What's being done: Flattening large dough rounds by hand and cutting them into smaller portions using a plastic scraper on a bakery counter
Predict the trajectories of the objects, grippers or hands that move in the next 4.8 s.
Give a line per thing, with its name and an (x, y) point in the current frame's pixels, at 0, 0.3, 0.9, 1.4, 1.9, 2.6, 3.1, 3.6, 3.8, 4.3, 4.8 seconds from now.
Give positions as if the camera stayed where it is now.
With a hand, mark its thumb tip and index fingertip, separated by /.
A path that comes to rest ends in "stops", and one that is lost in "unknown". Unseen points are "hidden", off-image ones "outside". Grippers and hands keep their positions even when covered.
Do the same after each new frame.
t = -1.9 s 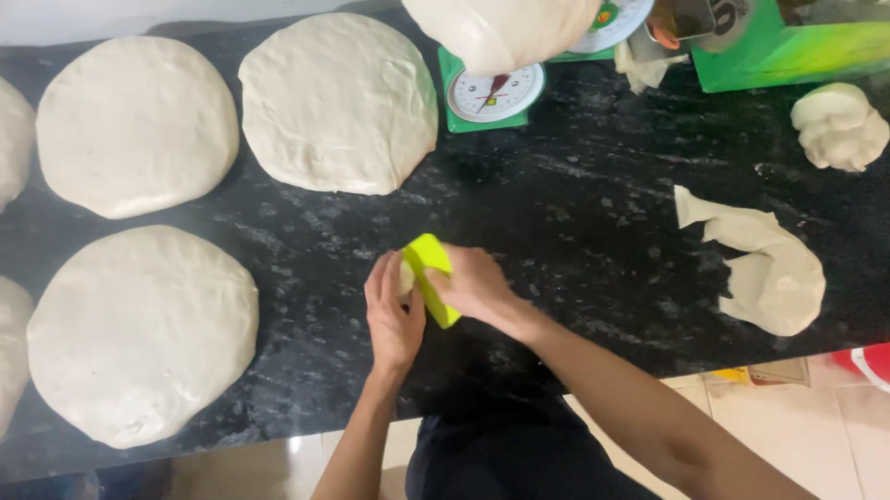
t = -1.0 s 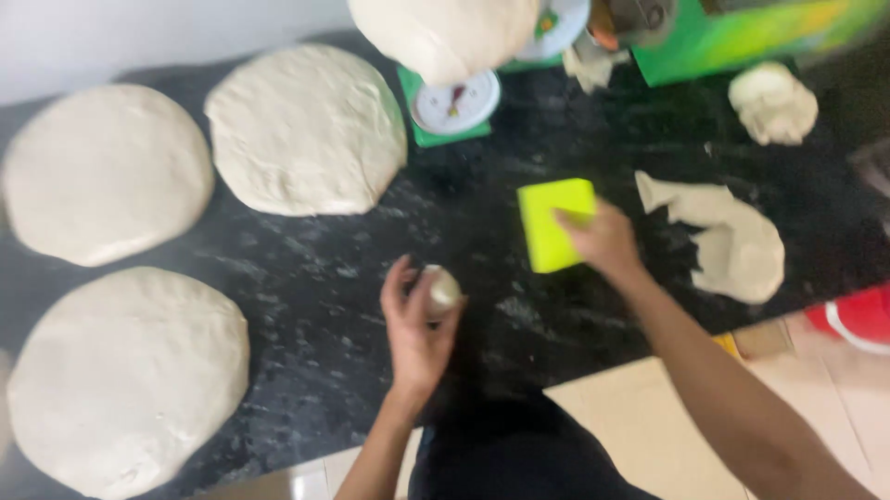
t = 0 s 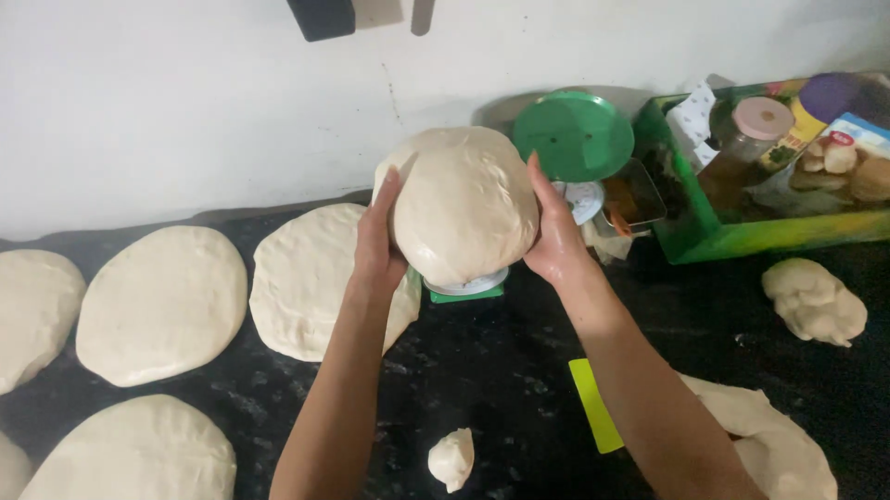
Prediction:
large dough round: (458, 203) (426, 196) (373, 215) (332, 460) outside outside outside outside outside outside outside
left hand: (398, 165)/(410, 165) (442, 158)/(398, 144) (474, 140)/(434, 90) (404, 348)/(355, 290) (396, 446)/(373, 427) (413, 434)/(402, 445) (386, 484)/(398, 470) (326, 465)/(314, 438) (377, 458)/(372, 419) outside/(272, 498) (345, 469)/(353, 453)
right hand: (530, 154)/(493, 160) (473, 162)/(495, 155) (548, 143)/(522, 110) (523, 323)/(520, 262) (471, 417)/(481, 362) (522, 429)/(540, 395) (471, 471)/(470, 472) outside/(503, 487) outside (395, 430)/(414, 421) outside/(415, 499)

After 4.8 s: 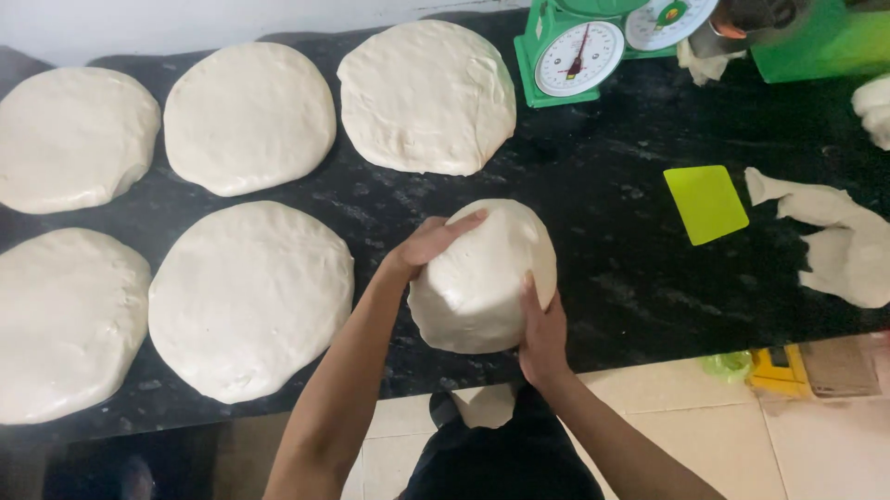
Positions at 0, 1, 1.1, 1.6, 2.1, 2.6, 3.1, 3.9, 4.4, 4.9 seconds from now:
large dough round: (484, 276) (456, 292) (459, 288) (461, 263) (472, 265) (472, 267) (485, 271) (488, 273) (475, 271) (469, 255)
left hand: (503, 215)/(481, 231) (475, 248)/(458, 204) (496, 254)/(486, 212) (468, 223)/(457, 176) (541, 227)/(537, 190) (526, 202)/(531, 172) (548, 254)/(535, 209) (472, 278)/(444, 246) (440, 242)/(412, 218) (417, 218)/(397, 194)
right hand: (525, 270)/(542, 269) (431, 270)/(419, 225) (433, 268)/(423, 218) (427, 241)/(417, 195) (451, 226)/(446, 202) (512, 245)/(503, 212) (519, 265)/(507, 222) (475, 270)/(443, 233) (439, 223)/(418, 194) (420, 203)/(407, 176)

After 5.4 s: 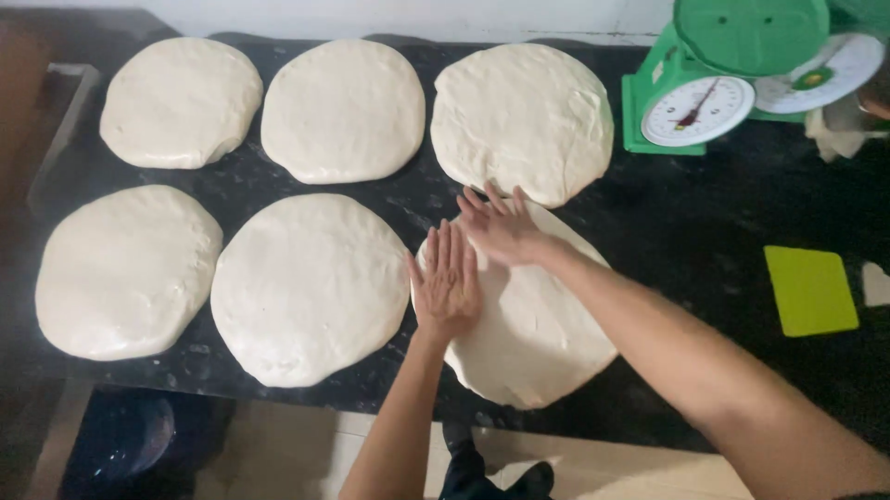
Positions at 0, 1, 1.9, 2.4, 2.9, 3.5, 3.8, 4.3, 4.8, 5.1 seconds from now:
large dough round: (519, 300) (531, 316) (537, 313) (540, 322) (535, 329) (538, 350) (535, 323) (535, 323) (520, 316) (517, 317)
left hand: (468, 260)/(456, 230) (553, 294)/(528, 242) (558, 329)/(529, 284) (506, 337)/(480, 296) (483, 299)/(454, 257) (496, 269)/(481, 260) (495, 258)/(471, 260) (473, 247)/(451, 216) (509, 284)/(499, 242) (477, 279)/(475, 241)
right hand: (469, 240)/(457, 200) (498, 292)/(485, 242) (536, 314)/(538, 264) (536, 349)/(546, 298) (576, 276)/(602, 238) (562, 266)/(556, 237) (532, 264)/(538, 236) (552, 231)/(560, 206) (541, 262)/(539, 226) (480, 249)/(477, 211)

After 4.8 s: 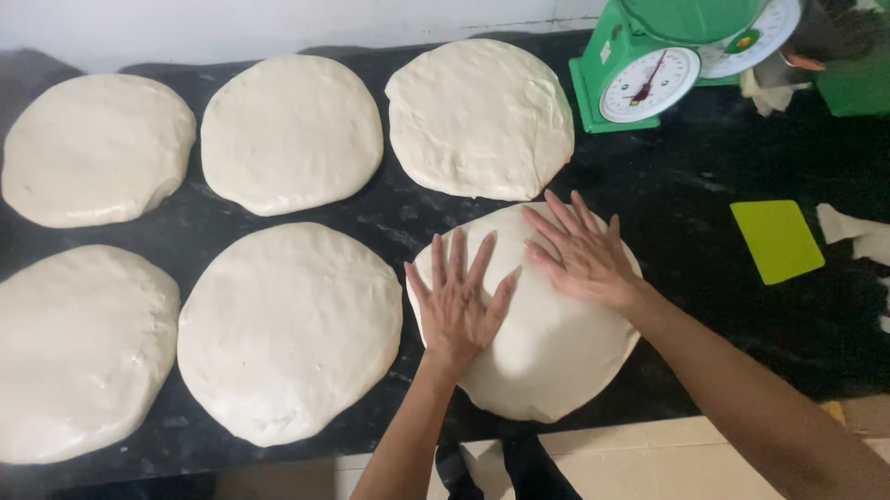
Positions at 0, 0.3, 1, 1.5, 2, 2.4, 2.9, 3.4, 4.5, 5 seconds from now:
lime-green plastic dough scraper: (777, 240) (777, 240) (777, 240) (777, 240) (777, 240) (777, 240) (777, 240) (777, 240) (777, 240) (750, 224)
large dough round: (526, 311) (525, 311) (523, 316) (524, 302) (523, 292) (526, 315) (530, 317) (526, 308) stops
left hand: (514, 281)/(493, 241) (479, 281)/(468, 244) (509, 254)/(491, 219) (511, 297)/(500, 255) (578, 344)/(565, 292) (561, 349)/(547, 295) (508, 359)/(482, 307) (495, 358)/(463, 312) (558, 341)/(542, 284) (670, 293)/(635, 248)
right hand: (535, 253)/(525, 218) (474, 250)/(463, 212) (513, 252)/(500, 214) (515, 275)/(519, 234) (551, 272)/(560, 229) (573, 275)/(583, 235) (554, 325)/(573, 281) (465, 253)/(482, 205) (711, 232)/(731, 211) (744, 235)/(789, 213)

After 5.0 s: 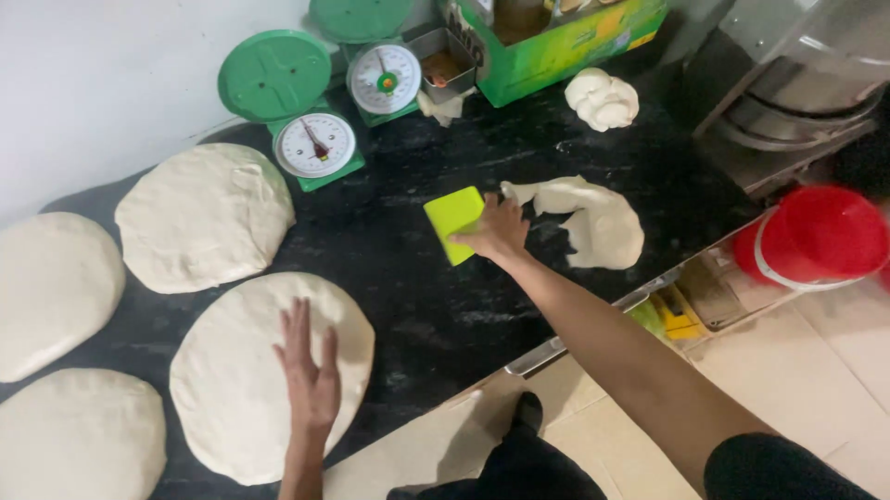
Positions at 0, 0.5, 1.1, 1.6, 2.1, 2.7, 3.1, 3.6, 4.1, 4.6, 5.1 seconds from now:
lime-green plastic dough scraper: (456, 224) (614, 198) (582, 237) (615, 243) (585, 211) (540, 257) (506, 239) (552, 205) (546, 202) (553, 193) (559, 182)
small dough ball: hidden hidden (608, 262) (606, 267) (535, 254) (522, 268) (494, 263) (459, 256) (425, 249) (412, 204) (360, 5)
left hand: (329, 328)/(306, 298) (577, 265)/(571, 244) (594, 269)/(587, 252) (609, 294)/(589, 255) (553, 274)/(519, 238) (535, 272)/(516, 251) (498, 271)/(494, 274) (502, 258)/(492, 268) (437, 242)/(417, 238) (427, 214)/(408, 189) (366, 15)/(345, 14)
right hand: (450, 236)/(486, 202) (609, 206)/(624, 185) (591, 248)/(590, 234) (622, 247)/(623, 235) (582, 212)/(600, 216) (537, 256)/(556, 251) (506, 242)/(517, 237) (539, 196)/(564, 205) (538, 199)/(559, 202) (542, 187)/(565, 193) (554, 177)/(571, 190)

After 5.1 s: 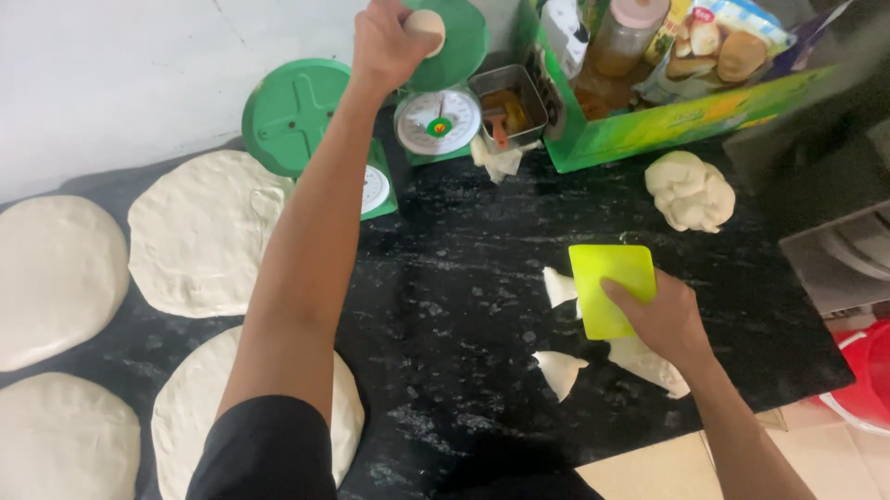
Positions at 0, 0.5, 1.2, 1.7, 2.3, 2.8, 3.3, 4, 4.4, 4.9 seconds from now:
lime-green plastic dough scraper: (612, 289) (602, 290) (600, 299) (593, 302) (540, 311) (517, 308) (569, 301) (572, 351) (636, 389) (553, 331)
small dough ball: (424, 31) (430, 27) (430, 27) (435, 46) (503, 314) (498, 316) (449, 298) (381, 272) (358, 238) (358, 238)
triangular dough offcut: (559, 371) (559, 371) (559, 371) (559, 371) (559, 371) (559, 371) (559, 371) (559, 371) (559, 371) (497, 315)
left hand: (429, 40)/(405, 37) (392, 111)/(367, 78) (376, 102)/(362, 61) (445, 67)/(438, 38) (515, 322)/(508, 300) (505, 327)/(499, 304) (488, 311)/(478, 318) (399, 280)/(377, 256) (530, 337)/(534, 320) (512, 323)/(504, 292)
right hand: (607, 285)/(624, 299) (596, 284)/(609, 294) (597, 293)/(610, 305) (591, 298)/(605, 308) (538, 303)/(557, 305) (519, 314)/(532, 301) (563, 304)/(586, 298) (555, 347)/(588, 346) (628, 383)/(657, 382) (552, 321)/(565, 321)

